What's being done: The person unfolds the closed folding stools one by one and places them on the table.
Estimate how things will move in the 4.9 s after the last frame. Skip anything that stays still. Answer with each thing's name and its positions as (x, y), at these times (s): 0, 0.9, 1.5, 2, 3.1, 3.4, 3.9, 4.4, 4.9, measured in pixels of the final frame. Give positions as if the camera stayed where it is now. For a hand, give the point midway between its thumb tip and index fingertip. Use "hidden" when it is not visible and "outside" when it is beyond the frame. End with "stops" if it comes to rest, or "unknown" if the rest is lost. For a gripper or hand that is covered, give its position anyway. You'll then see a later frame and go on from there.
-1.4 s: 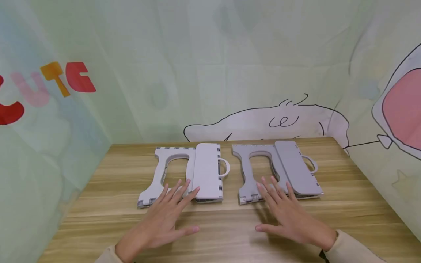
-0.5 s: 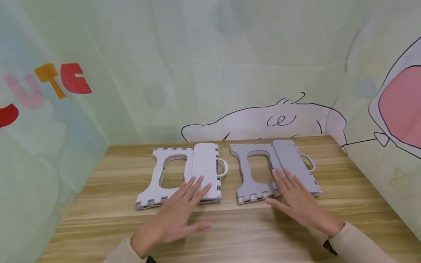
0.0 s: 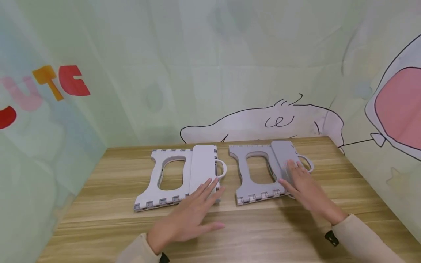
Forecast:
left hand: (217, 202) (242, 198) (255, 197) (253, 195) (252, 195) (252, 195) (250, 191) unknown
right hand: (275, 169) (296, 157) (300, 158) (299, 158) (298, 157) (300, 156) (303, 152) (306, 149) (308, 143)

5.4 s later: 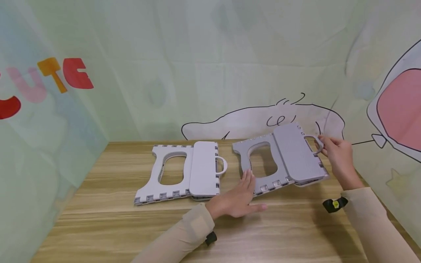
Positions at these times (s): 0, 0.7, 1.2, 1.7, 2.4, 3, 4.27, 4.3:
gray folding stool: (278, 158) (278, 153) (270, 148) (264, 145) (252, 145) (246, 145) (240, 146) (240, 146)
left hand: (252, 188) (250, 184) (244, 181) (240, 179) (234, 177) (234, 177) (232, 171) (233, 171)
right hand: (310, 136) (307, 124) (294, 114) (277, 107) (258, 105) (243, 104) (232, 105) (231, 105)

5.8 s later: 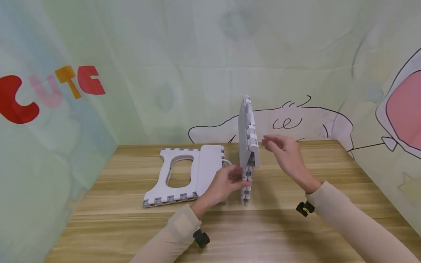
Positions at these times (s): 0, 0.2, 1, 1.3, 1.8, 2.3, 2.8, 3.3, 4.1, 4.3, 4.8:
gray folding stool: (247, 149) (248, 149) (247, 149) (249, 149) (251, 149) (254, 150) (256, 150) (257, 150) (260, 150) stops
right hand: (256, 140) (252, 151) (240, 174) (242, 173) (247, 173) (252, 175) (255, 175) (259, 174) (265, 174) (266, 174) (270, 174)

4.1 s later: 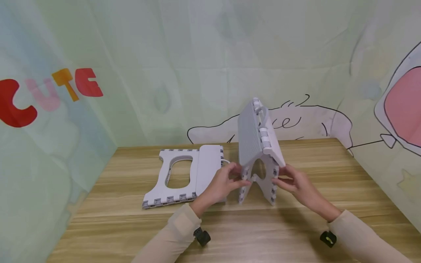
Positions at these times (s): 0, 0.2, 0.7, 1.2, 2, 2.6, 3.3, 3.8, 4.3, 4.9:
gray folding stool: (259, 150) (259, 150) (261, 150) (263, 151) (266, 151) (268, 152) stops
left hand: (239, 176) (239, 176) (239, 176) (240, 176) (240, 175) (240, 176) (241, 177) (241, 177) (230, 160) (232, 135)
right hand: (264, 174) (266, 173) (270, 173) (272, 172) (277, 172) (280, 172) (283, 173) (284, 173) (296, 159) (285, 131)

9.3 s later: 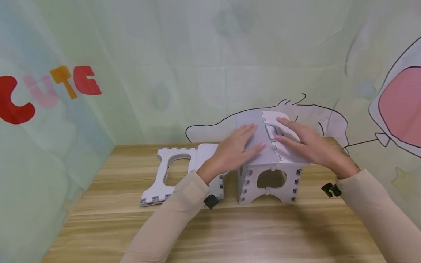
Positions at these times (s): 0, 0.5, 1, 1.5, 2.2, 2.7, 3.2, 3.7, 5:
left hand: (251, 134) (239, 135) (219, 142) (196, 150) (175, 164) (165, 177) (161, 183) (160, 187) (156, 186)
right hand: (268, 127) (255, 137) (232, 156) (212, 171) (207, 173) (210, 171) (214, 168) (212, 167) (215, 159)

